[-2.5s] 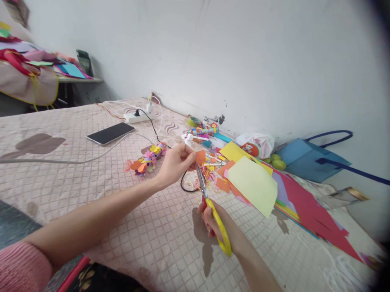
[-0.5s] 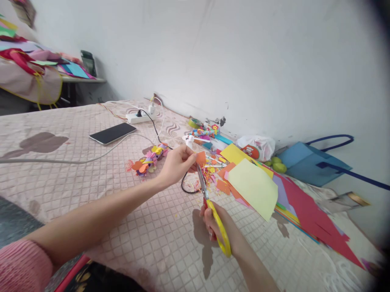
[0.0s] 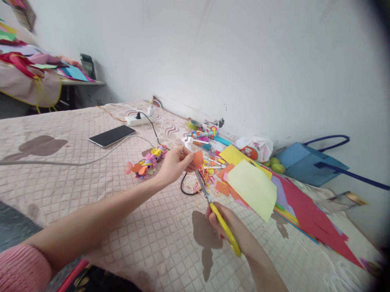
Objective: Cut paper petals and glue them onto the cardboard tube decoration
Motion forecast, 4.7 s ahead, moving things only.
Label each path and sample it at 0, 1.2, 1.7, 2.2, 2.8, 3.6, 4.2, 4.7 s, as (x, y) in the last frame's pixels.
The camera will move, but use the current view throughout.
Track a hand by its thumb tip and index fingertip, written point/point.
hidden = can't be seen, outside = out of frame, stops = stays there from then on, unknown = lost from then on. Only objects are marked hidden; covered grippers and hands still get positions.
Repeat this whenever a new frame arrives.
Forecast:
yellow and red handled scissors: (211, 205) (233, 193) stops
small orange paper piece: (197, 159) (214, 199) (216, 206) (216, 207) (218, 204) (216, 206) (214, 207) (210, 204)
left hand: (196, 155)/(192, 157) (214, 192)/(213, 191) (214, 202)/(210, 201) (214, 202)/(207, 202) (212, 204)/(211, 201) (212, 204)/(206, 201) (213, 203)/(210, 197) (214, 204)/(209, 199)
right hand: (207, 211)/(210, 219) (214, 196)/(212, 200) (215, 197)/(212, 202) (220, 193)/(211, 203) (223, 192)/(214, 202) (222, 193)/(212, 205) (213, 201)/(212, 204) (211, 202)/(210, 203)

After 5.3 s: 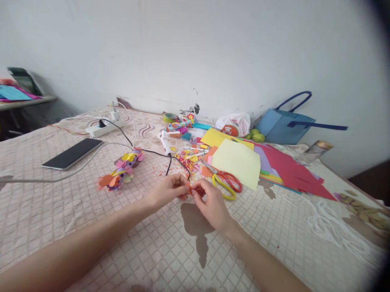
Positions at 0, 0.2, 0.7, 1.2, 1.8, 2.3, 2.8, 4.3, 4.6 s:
small orange paper piece: (192, 190) (192, 190) (192, 190) (190, 193) (191, 191) (190, 192) (191, 196) (183, 176) (180, 172)
left hand: (194, 189)/(190, 189) (193, 186)/(188, 188) (192, 185)/(187, 186) (195, 188)/(190, 189) (194, 186)/(189, 191) (194, 185)/(189, 189) (193, 192)/(191, 187) (186, 175)/(181, 179) (183, 169)/(180, 173)
right hand: (195, 192)/(191, 192) (192, 193)/(190, 191) (191, 194)/(189, 192) (193, 189)/(193, 194) (195, 188)/(194, 191) (192, 190)/(192, 191) (193, 189)/(195, 192) (220, 181)/(229, 181) (220, 174)/(221, 174)

